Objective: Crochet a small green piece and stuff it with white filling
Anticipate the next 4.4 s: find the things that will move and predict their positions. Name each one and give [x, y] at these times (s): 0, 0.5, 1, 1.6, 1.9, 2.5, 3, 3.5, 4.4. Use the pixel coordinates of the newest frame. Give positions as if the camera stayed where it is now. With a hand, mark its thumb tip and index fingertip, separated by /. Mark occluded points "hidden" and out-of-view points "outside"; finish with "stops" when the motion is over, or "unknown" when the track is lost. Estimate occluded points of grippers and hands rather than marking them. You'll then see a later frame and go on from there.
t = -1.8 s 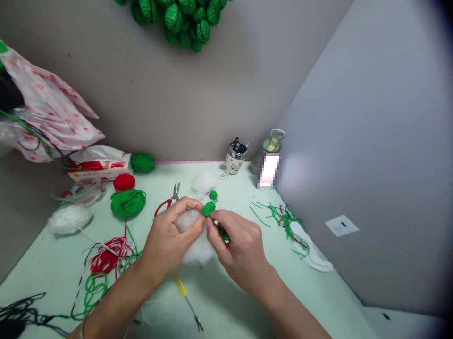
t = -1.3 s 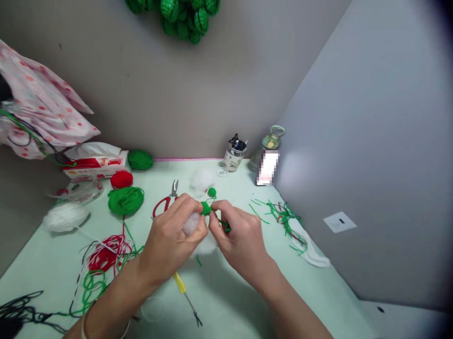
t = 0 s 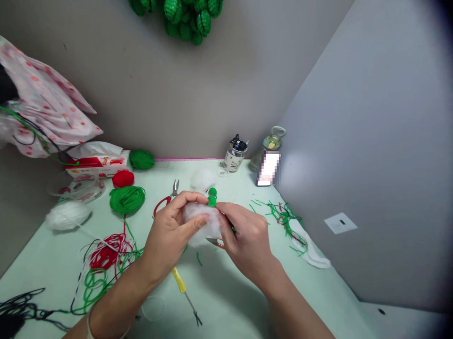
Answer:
small green crocheted piece: [212, 201] [207, 207] [209, 205] [212, 209] [205, 206] [207, 212] [218, 205] [207, 212] [205, 211]
wad of white fiber filling: [201, 223] [197, 222] [198, 232] [201, 240] [198, 237] [197, 242] [199, 236] [197, 249] [201, 234]
left hand: [209, 213]/[208, 203] [201, 216]/[201, 211] [206, 205]/[208, 206] [212, 218]/[206, 216] [205, 210]/[199, 212] [210, 213]/[201, 214] [204, 198]/[213, 207] [208, 215]/[199, 216] [211, 221]/[197, 219]
right hand: [221, 210]/[212, 216] [217, 220]/[208, 230] [214, 216]/[218, 226] [219, 223]/[219, 231] [208, 220]/[213, 229] [214, 232]/[215, 236] [221, 214]/[228, 227] [212, 230]/[218, 239] [211, 229]/[214, 240]

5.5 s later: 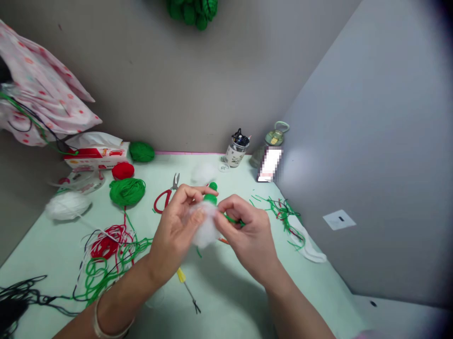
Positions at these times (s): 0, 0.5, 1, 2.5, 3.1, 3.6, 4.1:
left hand: [207, 200]/[204, 206] [211, 209]/[198, 210] [207, 195]/[211, 202] [206, 197]/[202, 204] [208, 206]/[195, 206] [206, 199]/[197, 195] [211, 201]/[204, 199]
right hand: [217, 213]/[221, 222] [215, 225]/[217, 233] [224, 207]/[227, 221] [216, 211]/[219, 223] [212, 223]/[207, 234] [220, 212]/[229, 221] [220, 204]/[221, 218]

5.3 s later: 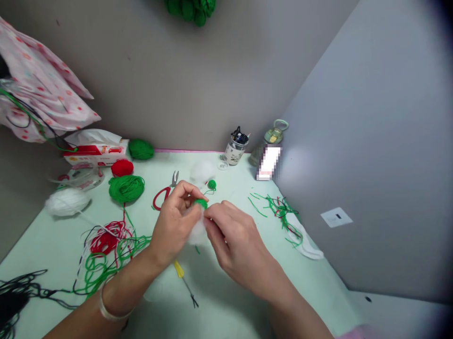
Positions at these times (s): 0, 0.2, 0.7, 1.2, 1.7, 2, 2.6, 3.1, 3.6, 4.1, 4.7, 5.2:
wad of white fiber filling: [197, 229] [200, 224] [201, 227] [204, 225] [197, 219] [204, 221] [209, 218] [199, 214] [189, 219] [190, 221] [200, 219] [194, 225]
left hand: [208, 202]/[201, 199] [207, 199]/[202, 197] [207, 202]/[202, 200] [210, 205]/[205, 199] [200, 195]/[204, 198] [210, 204]/[205, 199] [210, 205]/[207, 200] [201, 202]/[199, 201] [198, 204]/[195, 201] [200, 196]/[191, 195] [197, 200]/[196, 199] [202, 206]/[197, 205]
right hand: [210, 218]/[208, 233] [213, 213]/[211, 222] [214, 216]/[209, 229] [217, 207]/[221, 221] [209, 208]/[213, 220] [215, 209]/[215, 222] [218, 205]/[220, 220] [204, 209]/[210, 221] [201, 221]/[204, 232] [213, 210]/[217, 224] [209, 208]/[207, 218] [207, 218]/[210, 234]

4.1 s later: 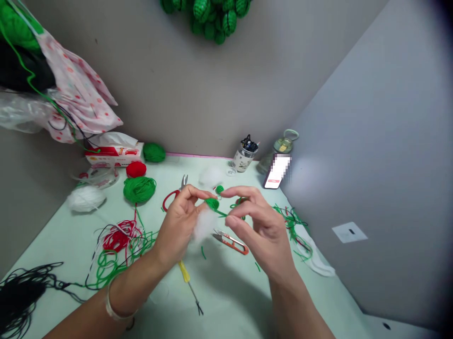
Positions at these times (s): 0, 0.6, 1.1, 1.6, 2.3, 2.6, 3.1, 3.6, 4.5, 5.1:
small green crocheted piece: [212, 203] [215, 204] [215, 213] [216, 197] [211, 204] [217, 206] [211, 208] [215, 208] [208, 206] [215, 208]
wad of white fiber filling: [205, 224] [215, 223] [209, 229] [214, 216] [211, 223] [215, 226] [206, 227] [214, 225] [208, 224] [216, 226]
left hand: [215, 200]/[205, 200] [213, 205]/[211, 203] [216, 210]/[212, 210] [207, 191]/[215, 196] [214, 206]/[211, 199] [221, 210]/[218, 203] [213, 206]/[211, 205] [220, 210]/[214, 207] [214, 209]/[210, 205] [222, 211]/[212, 208]
right hand: [228, 215]/[232, 229] [223, 213]/[221, 223] [221, 223]/[223, 239] [219, 209]/[221, 223] [217, 214]/[216, 225] [225, 213]/[227, 228] [216, 221]/[216, 229] [220, 220]/[221, 233] [217, 224]/[220, 240] [224, 220]/[225, 234]

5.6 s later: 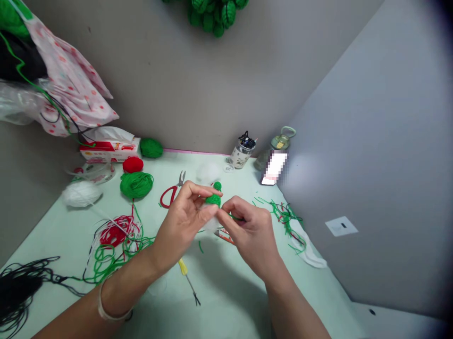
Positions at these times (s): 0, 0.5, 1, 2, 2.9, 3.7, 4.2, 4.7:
small green crocheted piece: [213, 201] [205, 199] [218, 192] [206, 196] [211, 196] [209, 198] [207, 196] [216, 197]
wad of white fiber filling: [211, 220] [200, 216] [205, 205] [205, 213] [208, 212] [205, 216] [202, 217] [209, 215]
left hand: [214, 203]/[209, 199] [210, 197]/[205, 195] [203, 188]/[212, 178] [209, 199]/[214, 190] [212, 199]/[218, 191] [211, 196]/[214, 194] [212, 197]/[213, 193] [221, 204]/[223, 197]
right hand: [218, 208]/[226, 224] [209, 215]/[210, 224] [217, 205]/[223, 220] [210, 208]/[214, 222] [215, 209]/[219, 222] [218, 211]/[219, 223] [215, 209]/[212, 217] [220, 203]/[223, 219]

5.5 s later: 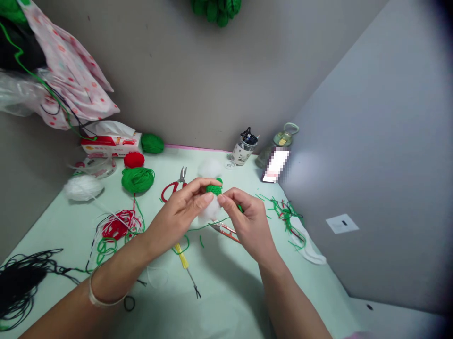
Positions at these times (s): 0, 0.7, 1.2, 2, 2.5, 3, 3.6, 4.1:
left hand: [216, 195]/[221, 188] [223, 200]/[224, 191] [213, 193]/[217, 194] [211, 199]/[214, 198] [209, 196]/[220, 187] [211, 198]/[213, 194] [217, 197]/[217, 190] [214, 193]/[217, 187]
right hand: [218, 195]/[222, 214] [221, 201]/[223, 217] [216, 206]/[220, 219] [212, 212]/[209, 226] [217, 202]/[221, 216] [212, 206]/[215, 223] [216, 202]/[216, 215] [213, 199]/[219, 212]

